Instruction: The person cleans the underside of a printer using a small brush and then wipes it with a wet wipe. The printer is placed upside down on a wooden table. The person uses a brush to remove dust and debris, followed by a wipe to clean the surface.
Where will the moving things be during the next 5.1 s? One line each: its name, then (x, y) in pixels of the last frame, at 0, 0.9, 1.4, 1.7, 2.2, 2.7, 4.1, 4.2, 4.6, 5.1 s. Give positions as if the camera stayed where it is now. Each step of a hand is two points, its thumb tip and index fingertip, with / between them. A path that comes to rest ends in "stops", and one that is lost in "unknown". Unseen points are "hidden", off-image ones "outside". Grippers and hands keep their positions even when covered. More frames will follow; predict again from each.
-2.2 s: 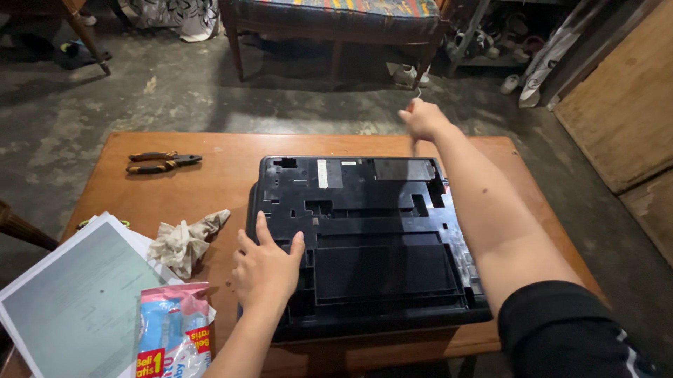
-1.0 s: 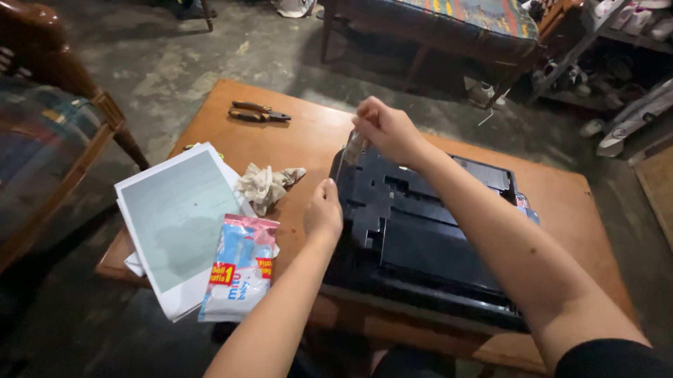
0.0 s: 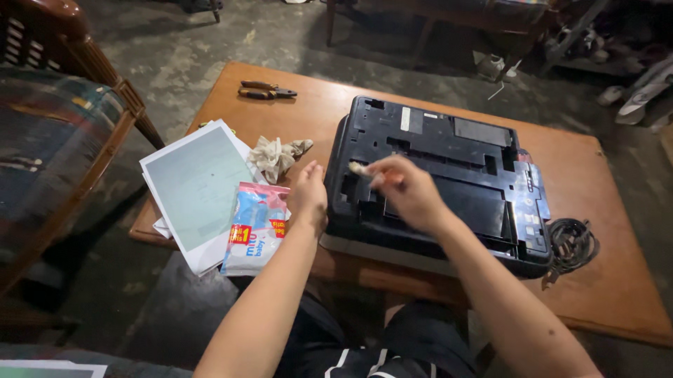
small paintbrush with orange-tipped wooden handle: (374, 174) (338, 182) (363, 195) (384, 197) (370, 171) (352, 160) (356, 165) (361, 159) (344, 169) (393, 160)
left hand: (318, 170)/(316, 165) (276, 173)/(299, 167) (278, 165)/(299, 162) (322, 164)/(327, 169) (323, 167)/(323, 163) (324, 166)/(326, 162) (321, 172)/(322, 166) stops
right hand: (379, 180)/(375, 173) (339, 182)/(338, 175) (371, 171)/(368, 173) (396, 178)/(393, 178) (375, 156)/(376, 158) (337, 133)/(348, 135) (351, 130)/(355, 142) (354, 126)/(360, 137) (321, 146)/(336, 148) (398, 119)/(398, 132)

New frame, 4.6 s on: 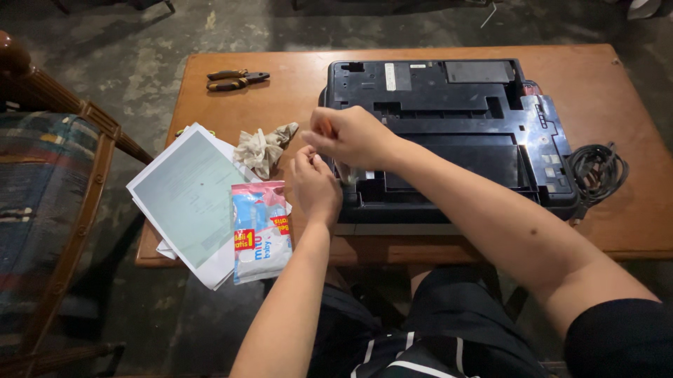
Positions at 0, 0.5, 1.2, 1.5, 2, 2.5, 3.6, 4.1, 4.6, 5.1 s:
small paintbrush with orange-tipped wooden handle: (335, 152) (386, 131) (395, 138) (393, 144) (380, 143) (399, 135) (353, 112) (336, 112) (341, 105) (352, 107)
right hand: (304, 134)/(321, 131) (382, 84)/(385, 97) (374, 107)/(389, 114) (361, 117)/(385, 122) (365, 107)/(375, 117) (390, 91)/(396, 105) (349, 90)/(348, 81) (328, 93)/(333, 87) (338, 80)/(338, 79) (340, 73)/(347, 73)

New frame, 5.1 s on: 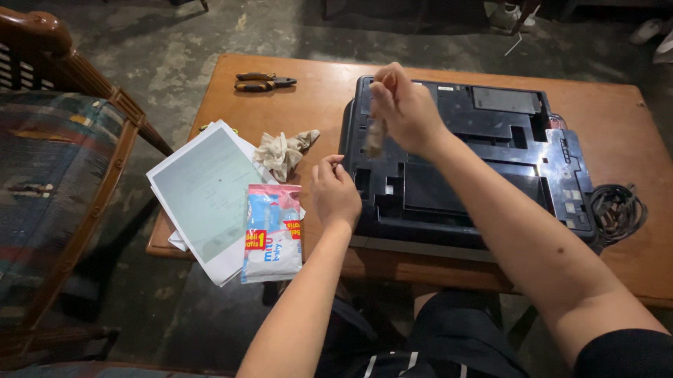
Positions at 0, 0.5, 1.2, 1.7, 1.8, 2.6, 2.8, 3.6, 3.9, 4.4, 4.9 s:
small paintbrush with orange-tipped wooden handle: (379, 121) (410, 87) (394, 95) (373, 93) (384, 81) (380, 61) (382, 51) (434, 93) (434, 116) (429, 162) (431, 127)
left hand: (339, 166)/(339, 159) (341, 166)/(341, 159) (340, 165)/(340, 157) (340, 166)/(337, 157) (344, 164)/(339, 157) stops
right hand: (371, 87)/(377, 88) (421, 39)/(424, 46) (399, 50)/(399, 58) (362, 61)/(369, 61) (382, 42)/(385, 46) (361, 41)/(374, 41) (369, 38)/(383, 37) (449, 47)/(447, 58) (440, 86)/(439, 91) (452, 117)/(442, 122) (444, 87)/(439, 97)

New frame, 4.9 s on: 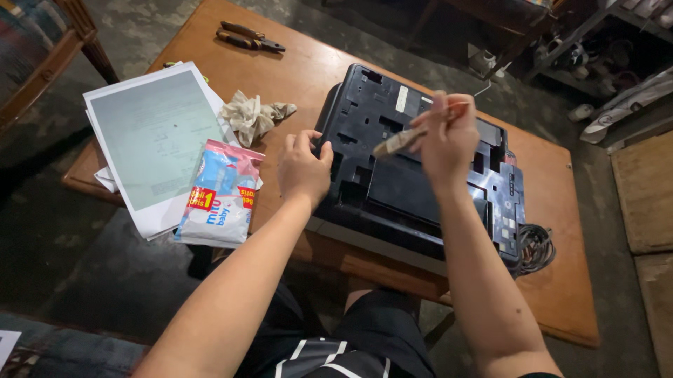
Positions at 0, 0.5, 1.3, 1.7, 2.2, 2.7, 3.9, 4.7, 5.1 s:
small paintbrush with orange-tipped wooden handle: (416, 132) (412, 152) (427, 169) (425, 181) (436, 187) (480, 189) (503, 215) (521, 169) (468, 186)
right hand: (439, 97)/(431, 106) (442, 120)/(432, 124) (469, 145)/(456, 149) (455, 156)/(449, 157) (462, 158)/(457, 162) (520, 165)/(508, 167) (517, 183)/(513, 190) (528, 161)/(527, 159) (510, 164)/(497, 163)

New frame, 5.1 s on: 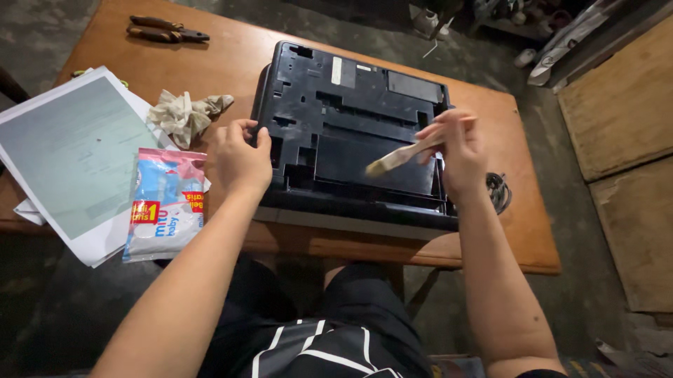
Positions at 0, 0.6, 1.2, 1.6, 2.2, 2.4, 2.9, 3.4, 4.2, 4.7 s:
small paintbrush with orange-tipped wooden handle: (415, 149) (406, 142) (411, 150) (405, 161) (443, 153) (429, 166) (477, 146) (476, 166) (494, 140) (477, 178)
left hand: (264, 131)/(251, 126) (264, 133)/(252, 129) (277, 143)/(269, 133) (291, 125)/(271, 104) (304, 113)/(267, 84) (301, 110)/(266, 84) (298, 101)/(256, 86) (296, 102)/(255, 88) stops
right hand: (450, 120)/(439, 120) (435, 122)/(425, 121) (448, 131)/(435, 131) (430, 141)/(420, 141) (474, 146)/(460, 142) (472, 147)/(452, 149) (498, 115)/(492, 122) (498, 132)/(493, 137) (500, 132)/(500, 138) (496, 159)/(488, 161)

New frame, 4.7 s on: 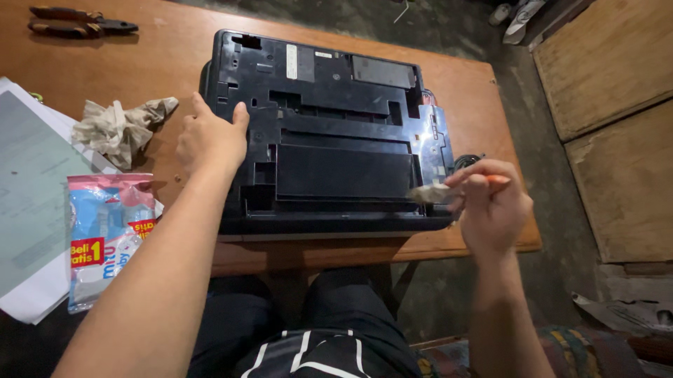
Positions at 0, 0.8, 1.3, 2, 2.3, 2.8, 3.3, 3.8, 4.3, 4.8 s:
small paintbrush with orange-tipped wooden handle: (455, 189) (427, 212) (291, 266) (418, 264) (384, 255) (503, 248) (487, 254) (428, 252) (438, 232) (336, 261)
right hand: (475, 169)/(466, 168) (432, 203)/(424, 204) (315, 278)/(308, 276) (419, 292)/(412, 284) (399, 295)/(395, 289) (502, 263)/(498, 260) (484, 272)/(476, 267) (444, 278)/(436, 268) (418, 248)/(416, 244) (350, 286)/(347, 282)

